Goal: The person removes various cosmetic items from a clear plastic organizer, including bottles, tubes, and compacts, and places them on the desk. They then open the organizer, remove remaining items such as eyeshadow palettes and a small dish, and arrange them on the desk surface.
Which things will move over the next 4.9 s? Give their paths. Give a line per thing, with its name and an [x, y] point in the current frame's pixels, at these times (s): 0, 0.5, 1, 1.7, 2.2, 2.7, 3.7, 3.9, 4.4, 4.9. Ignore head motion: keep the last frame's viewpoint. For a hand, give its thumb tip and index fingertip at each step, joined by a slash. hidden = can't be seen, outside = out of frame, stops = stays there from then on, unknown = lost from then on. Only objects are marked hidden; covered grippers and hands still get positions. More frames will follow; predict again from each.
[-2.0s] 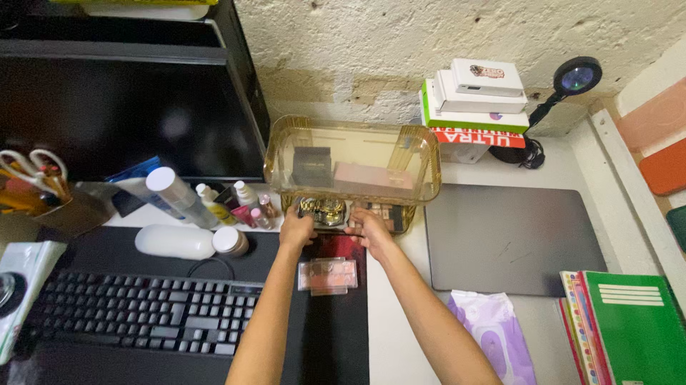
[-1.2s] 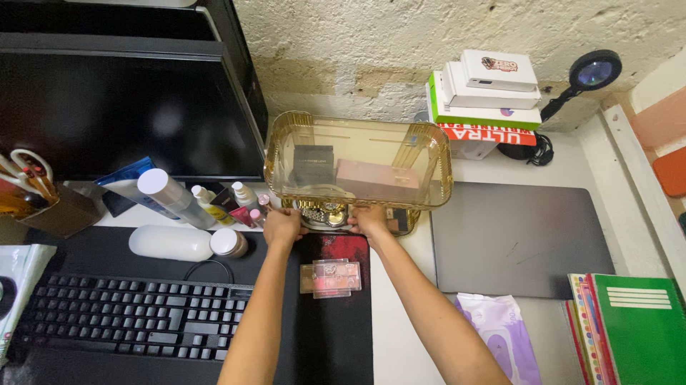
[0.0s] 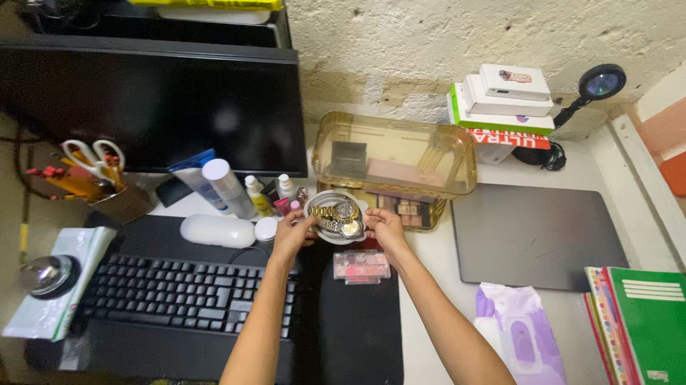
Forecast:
small round dish of watches: [336, 217] [263, 232] [191, 251] [150, 235] [155, 237] [149, 235] stops
left hand: [315, 219]/[311, 215] [234, 233]/[231, 228] [154, 243]/[160, 249] [122, 227]/[121, 230] [133, 225]/[123, 237] [137, 218]/[134, 217] [325, 197]/[327, 207] [354, 198]/[351, 204] [374, 202]/[374, 171] [374, 202]/[375, 176]
right hand: [367, 219]/[365, 214] [297, 229]/[296, 225] [228, 248]/[229, 240] [180, 224]/[176, 226] [165, 222]/[178, 226] [184, 212]/[184, 222] [365, 207]/[356, 203] [395, 210]/[388, 205] [411, 211]/[422, 181] [415, 213]/[421, 184]

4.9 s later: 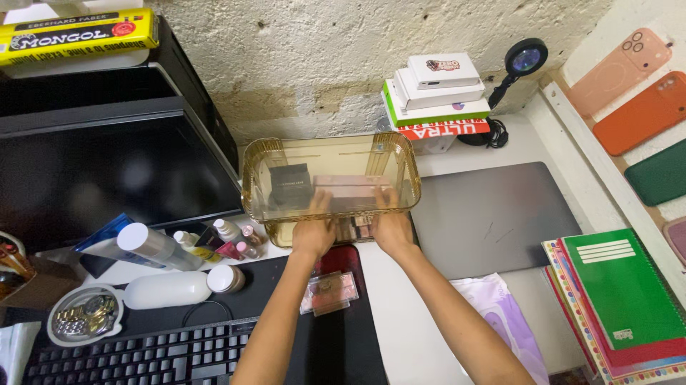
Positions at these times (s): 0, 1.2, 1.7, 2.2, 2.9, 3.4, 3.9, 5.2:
long lilac cosmetic box: [352, 196] [323, 235] [262, 262] [205, 288] [212, 286] [209, 295] [192, 310] [166, 314]
black keyboard: [155, 366] [155, 366] [155, 366] [155, 366] [151, 383] outside outside outside
left hand: [334, 218]/[329, 190] [300, 252]/[290, 234] [225, 285]/[220, 262] [164, 313]/[158, 290] [207, 379]/[204, 309] [213, 372]/[202, 320] [204, 381]/[205, 340] [163, 334]/[142, 310]
right hand: [378, 219]/[378, 187] [349, 239]/[347, 220] [294, 274]/[298, 249] [236, 299]/[239, 273] [239, 298]/[244, 274] [238, 305]/[240, 281] [223, 316]/[223, 292] [230, 320]/[235, 308]

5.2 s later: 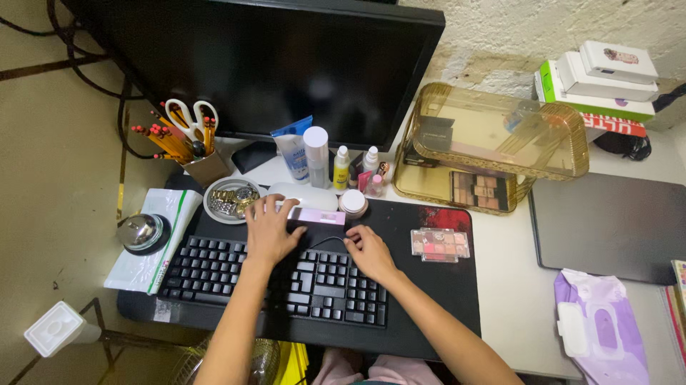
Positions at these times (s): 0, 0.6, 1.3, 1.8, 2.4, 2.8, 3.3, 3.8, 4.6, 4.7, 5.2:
long lilac cosmetic box: [485, 155] [485, 155] [485, 155] [485, 155] [485, 155] [484, 161] [480, 163] [484, 168] [471, 203] [469, 205] [418, 221]
left hand: [301, 230]/[294, 205] [316, 262]/[303, 253] [328, 259]/[317, 252] [417, 239]/[407, 231] [458, 195]/[455, 178] [463, 175]/[469, 149] [453, 168]/[456, 160] [456, 181]/[463, 163] [448, 212]/[445, 198] [446, 215]/[441, 201] [400, 234]/[392, 216]
right hand: [347, 241]/[350, 234] [335, 272]/[341, 245] [337, 277]/[340, 254] [413, 231]/[412, 220] [480, 214]/[486, 198] [484, 187]/[498, 161] [487, 177]/[492, 159] [500, 182]/[503, 160] [480, 213]/[503, 191] [478, 213]/[499, 191] [429, 225]/[445, 203]

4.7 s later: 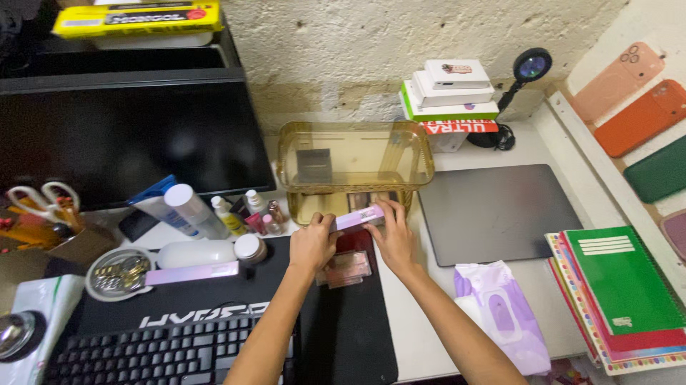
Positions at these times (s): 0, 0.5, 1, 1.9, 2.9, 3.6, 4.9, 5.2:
long lilac cosmetic box: [350, 220] [300, 252] [238, 289] [191, 290] [179, 289] [188, 287] [192, 287] [183, 289]
left hand: [339, 234]/[332, 221] [293, 266]/[284, 249] [235, 300]/[227, 279] [179, 305]/[140, 258] [162, 307]/[143, 268] [173, 303]/[151, 263] [178, 302]/[145, 264] [173, 291]/[159, 249]
right hand: [365, 224]/[377, 200] [317, 250]/[330, 223] [269, 287]/[274, 265] [243, 290]/[257, 266] [229, 292]/[235, 263] [239, 295]/[242, 268] [240, 298]/[245, 268] [244, 297]/[251, 261]

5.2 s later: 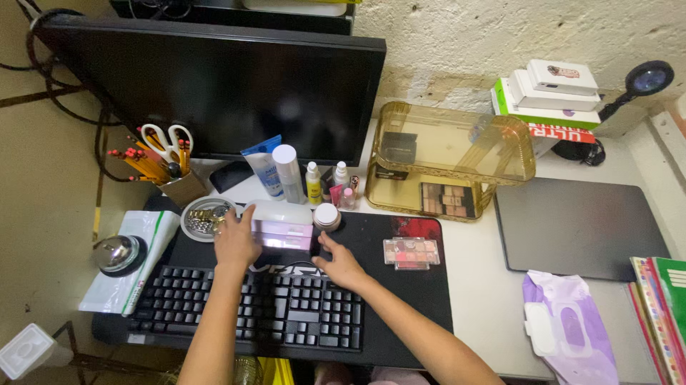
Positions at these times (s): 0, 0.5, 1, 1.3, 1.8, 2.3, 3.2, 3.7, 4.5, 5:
black eyeshadow palette: [448, 200] [448, 200] [448, 200] [448, 200] [443, 206] [437, 208] [428, 206] [433, 207] [410, 212] [379, 231]
left hand: [256, 241]/[252, 201] [340, 220]/[339, 205] [404, 212]/[403, 199] [416, 214]/[409, 195] [424, 209]/[408, 199] [424, 204]/[424, 203] [412, 200]/[395, 206] [415, 197]/[406, 209] [388, 216]/[388, 218] [352, 221]/[354, 213]
right hand: [315, 261]/[323, 230] [376, 240]/[375, 225] [444, 229]/[445, 216] [455, 229]/[463, 211] [444, 219]/[464, 205] [442, 220]/[453, 208] [441, 217]/[452, 207] [449, 213]/[451, 206] [451, 214]/[438, 212] [416, 211]/[373, 221]

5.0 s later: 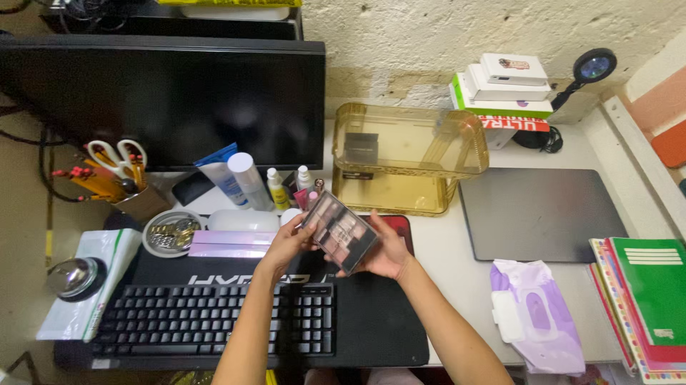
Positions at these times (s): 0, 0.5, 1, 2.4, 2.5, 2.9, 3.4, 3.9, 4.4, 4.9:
black eyeshadow palette: [340, 232] [325, 239] [306, 239] [259, 216] [254, 220] [237, 238] [239, 240] [229, 243] stops
left hand: [315, 224]/[318, 215] [314, 225]/[305, 209] [315, 222]/[291, 208] [232, 211]/[236, 213] [226, 218]/[228, 219] [213, 239]/[209, 246] [219, 245]/[203, 244] [204, 210]/[184, 193] [335, 229]/[333, 213] [353, 258]/[344, 247]
right hand: [375, 209]/[335, 222] [342, 232]/[312, 235] [317, 244]/[309, 230] [295, 231]/[290, 220] [283, 238]/[282, 223] [265, 252]/[273, 236] [264, 259]/[274, 234] [284, 253]/[287, 237] [377, 242]/[379, 232] [397, 256]/[399, 249]

